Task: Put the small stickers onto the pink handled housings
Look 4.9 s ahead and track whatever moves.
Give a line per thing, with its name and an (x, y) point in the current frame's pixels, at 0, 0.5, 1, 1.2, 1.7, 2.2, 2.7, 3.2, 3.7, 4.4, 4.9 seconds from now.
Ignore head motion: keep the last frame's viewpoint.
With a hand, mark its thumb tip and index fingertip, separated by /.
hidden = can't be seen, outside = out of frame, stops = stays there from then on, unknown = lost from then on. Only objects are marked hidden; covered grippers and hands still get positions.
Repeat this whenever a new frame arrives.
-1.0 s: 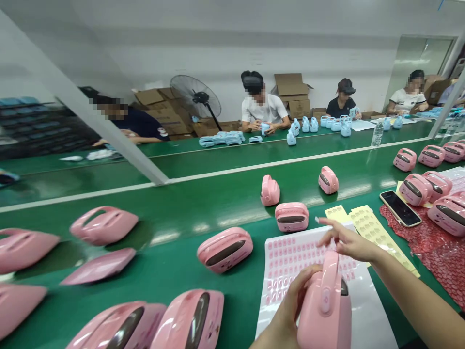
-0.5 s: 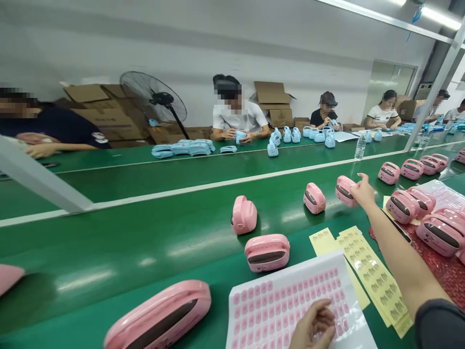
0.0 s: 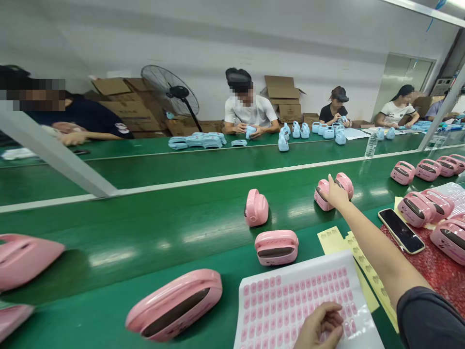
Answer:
pink handled housing: (323, 196) (322, 286) outside outside outside outside outside outside outside outside outside
small pink sticker: hidden hidden hidden hidden (261, 332) (261, 346) (287, 342) (317, 337) hidden hidden hidden
left hand: (339, 332)/(343, 310) outside/(320, 286) outside outside outside/(194, 334) outside/(239, 302) outside/(249, 302) outside/(258, 327) outside/(285, 329) outside/(282, 342) outside
right hand: (330, 183)/(333, 178) (340, 252)/(340, 229) (282, 278)/(269, 267) (282, 278)/(267, 269) (267, 320)/(280, 281) (263, 342)/(282, 296) (270, 342)/(271, 309) (317, 332)/(308, 279) outside/(310, 324) outside/(308, 324) (344, 221)/(344, 222)

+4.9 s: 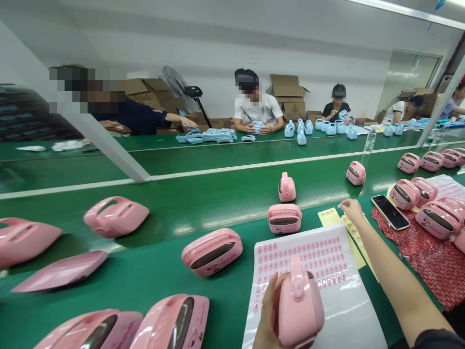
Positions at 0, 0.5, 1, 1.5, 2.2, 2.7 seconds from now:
pink handled housing: (299, 304) (290, 299) (279, 291) (274, 287) (285, 268) (282, 268)
left hand: (310, 328)/(279, 275) (304, 322)/(263, 273) (255, 289)/(263, 259) (250, 275)/(263, 258) (268, 253)/(264, 247) (262, 254)/(264, 250)
right hand: (338, 203)/(339, 204) (330, 204)/(332, 202) (332, 204)/(333, 203) (328, 203)/(329, 206) (286, 262)/(296, 259) (298, 250)/(301, 254)

